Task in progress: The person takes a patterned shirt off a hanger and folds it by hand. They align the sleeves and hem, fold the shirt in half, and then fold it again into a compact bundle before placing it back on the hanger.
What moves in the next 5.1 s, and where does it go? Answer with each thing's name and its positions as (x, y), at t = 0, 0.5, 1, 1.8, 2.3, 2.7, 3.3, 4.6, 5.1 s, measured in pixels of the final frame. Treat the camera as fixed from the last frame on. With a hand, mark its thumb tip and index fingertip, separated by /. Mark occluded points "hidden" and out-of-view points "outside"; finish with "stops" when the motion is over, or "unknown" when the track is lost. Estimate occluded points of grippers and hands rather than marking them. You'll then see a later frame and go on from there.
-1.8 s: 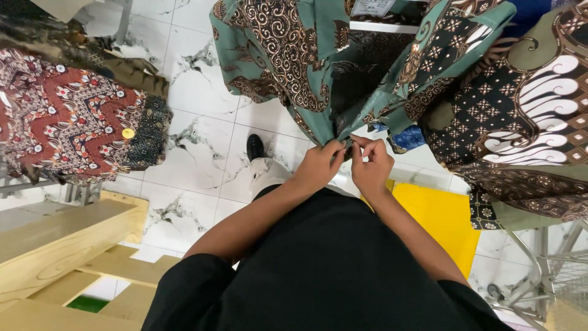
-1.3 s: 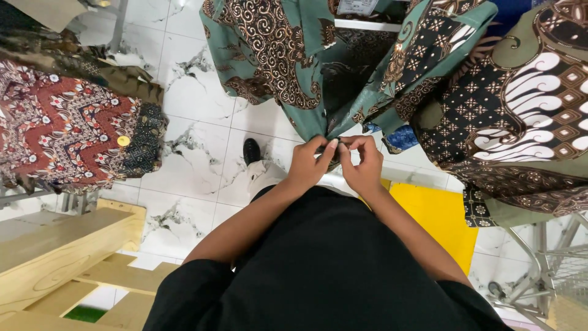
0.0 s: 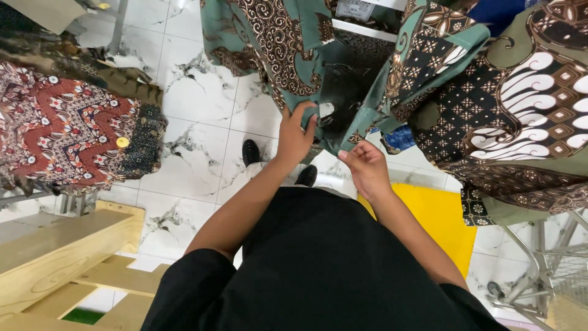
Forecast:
green and brown batik shirt: (303, 64) (310, 65) (307, 66) (315, 68) (315, 67) (316, 68) (318, 69) (312, 57) (311, 47)
left hand: (313, 113)/(314, 102) (325, 118)/(328, 108) (329, 120)/(327, 108) (339, 125)/(336, 113) (340, 126)/(337, 115) (340, 128)/(345, 115) (341, 128)/(344, 115) (328, 111)/(327, 111) (323, 98)/(325, 91)
right hand: (342, 150)/(353, 151) (343, 136)/(350, 140) (332, 129)/(336, 127) (341, 133)/(341, 128) (342, 131)/(343, 128) (342, 133)/(343, 135) (352, 123)/(352, 116) (340, 111)/(341, 112) (337, 105)/(337, 103)

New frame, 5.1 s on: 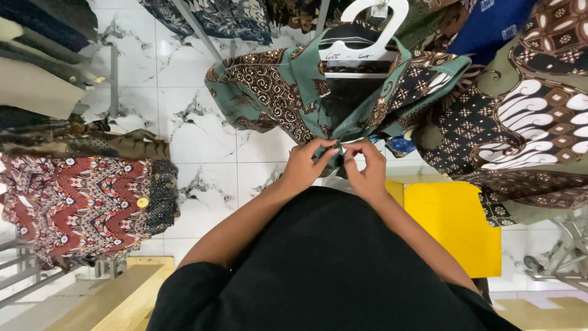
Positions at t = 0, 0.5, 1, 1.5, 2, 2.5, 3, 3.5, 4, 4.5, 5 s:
green and brown batik shirt: (312, 106) (317, 107) (302, 100) (306, 88) (309, 107) (318, 102) (317, 107) (314, 107) (318, 111) (317, 105) (309, 102)
left hand: (334, 150)/(334, 143) (331, 152)/(334, 147) (326, 141)/(323, 121) (313, 120)/(320, 102) (331, 136)/(329, 124) (334, 135)/(331, 126) (334, 139)/(333, 131) (335, 139)/(336, 132) (335, 139)/(340, 131) (329, 142)/(329, 130) (340, 146)/(358, 134)
right hand: (347, 151)/(346, 149) (349, 135)/(355, 138) (352, 157)/(357, 153) (363, 149)/(365, 155) (340, 143)/(350, 150) (340, 137)/(344, 142) (344, 139)/(344, 140) (340, 141)/(340, 143) stops

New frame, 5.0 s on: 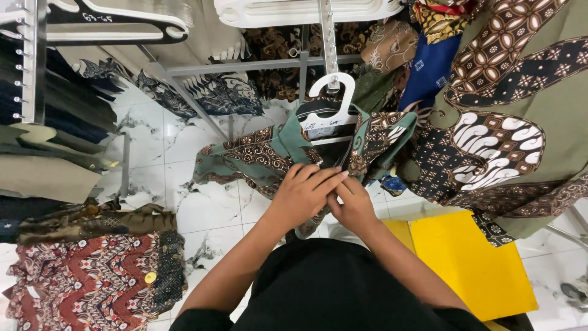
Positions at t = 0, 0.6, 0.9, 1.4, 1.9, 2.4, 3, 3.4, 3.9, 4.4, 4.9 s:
green and brown batik shirt: (299, 154) (301, 149) (302, 150) (302, 153) (306, 152) (296, 139) (298, 143) (297, 143) (298, 146) (301, 146) (303, 144)
left hand: (330, 187)/(342, 174) (330, 171)/(329, 178) (330, 170)/(332, 175) (327, 174)/(331, 174) (330, 180)/(332, 179) (323, 162)/(320, 163) (327, 176)/(321, 176) (336, 166)/(336, 165) (338, 166)/(339, 164) (340, 166)/(341, 165) (339, 170)/(343, 160)
right hand: (333, 186)/(331, 183) (344, 179)/(351, 185) (342, 178)/(348, 186) (335, 180)/(346, 176) (341, 180)/(349, 177) (338, 179)/(344, 173) (355, 166)/(357, 170) (355, 172)/(359, 171) (351, 172)/(354, 170) (350, 173)/(353, 171) (343, 174)/(348, 174)

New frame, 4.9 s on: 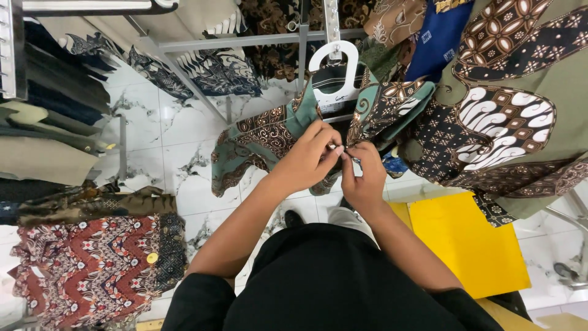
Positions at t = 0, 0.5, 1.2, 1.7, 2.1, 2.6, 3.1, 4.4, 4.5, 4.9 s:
green and brown batik shirt: (301, 121) (307, 125) (312, 126) (312, 124) (310, 126) (311, 128) (314, 125) (310, 140) (309, 140) (292, 147)
left hand: (338, 147)/(343, 137) (336, 155)/(339, 144) (340, 148)/(340, 144) (340, 144)/(340, 143) (332, 146)/(335, 145) (334, 152)/(336, 146) (335, 151)/(335, 141) (228, 122)/(201, 134) (219, 126)/(191, 138) (179, 159)/(151, 168)
right hand: (343, 153)/(348, 152) (348, 154)/(350, 150) (351, 145)/(355, 142) (350, 147)/(350, 143) (352, 145)/(348, 142) (343, 147)/(341, 144) (348, 148)/(349, 153) (384, 108)/(408, 106) (386, 113)/(407, 108) (395, 121)/(409, 121)

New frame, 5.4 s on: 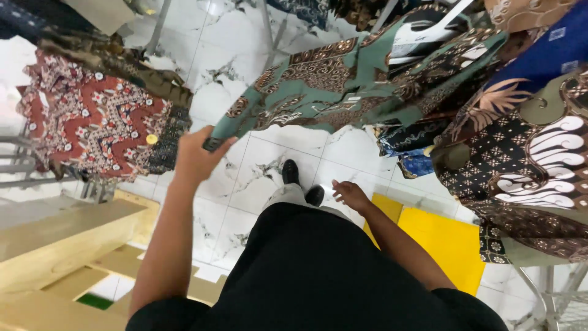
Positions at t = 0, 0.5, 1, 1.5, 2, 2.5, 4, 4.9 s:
green and brown batik shirt: (345, 87) (330, 117) (342, 129) (342, 130) (351, 131) (348, 129) (342, 142) (345, 137)
left hand: (238, 143)/(219, 143) (295, 190)/(295, 182) (295, 156)/(296, 155) (293, 146)/(292, 167) (300, 145)/(300, 167) (295, 139)/(292, 167) (289, 169)/(292, 198) (293, 165)/(293, 193)
right hand: (333, 180)/(335, 190) (341, 163)/(300, 164) (367, 178)/(355, 175) (401, 193)/(392, 200) (394, 191)/(379, 202) (400, 191)/(388, 200) (391, 186)/(383, 216) (391, 181)/(383, 200)

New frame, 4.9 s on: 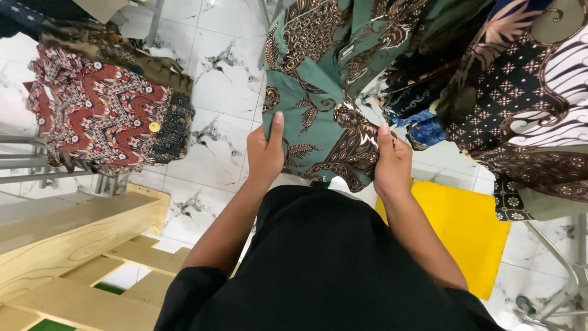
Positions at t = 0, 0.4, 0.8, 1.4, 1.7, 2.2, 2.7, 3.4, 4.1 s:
green and brown batik shirt: (331, 83) (331, 82) (329, 77) (324, 78) (324, 78) (326, 77) (323, 83) (316, 78) (316, 72)
left hand: (278, 118)/(280, 149) (279, 144)/(284, 168) (284, 135)/(287, 159) (263, 108)/(271, 134) (261, 102)/(273, 129) (273, 122)/(273, 138) (279, 149)/(281, 145) (269, 126)/(277, 131) (272, 127)/(273, 122)
right hand: (385, 130)/(377, 151) (379, 139)/(364, 157) (369, 140)/(361, 166) (369, 145)/(363, 173) (369, 134)/(358, 161) (360, 139)/(354, 144) (372, 138)/(360, 147) (361, 133)/(346, 145) (344, 138)/(333, 146)

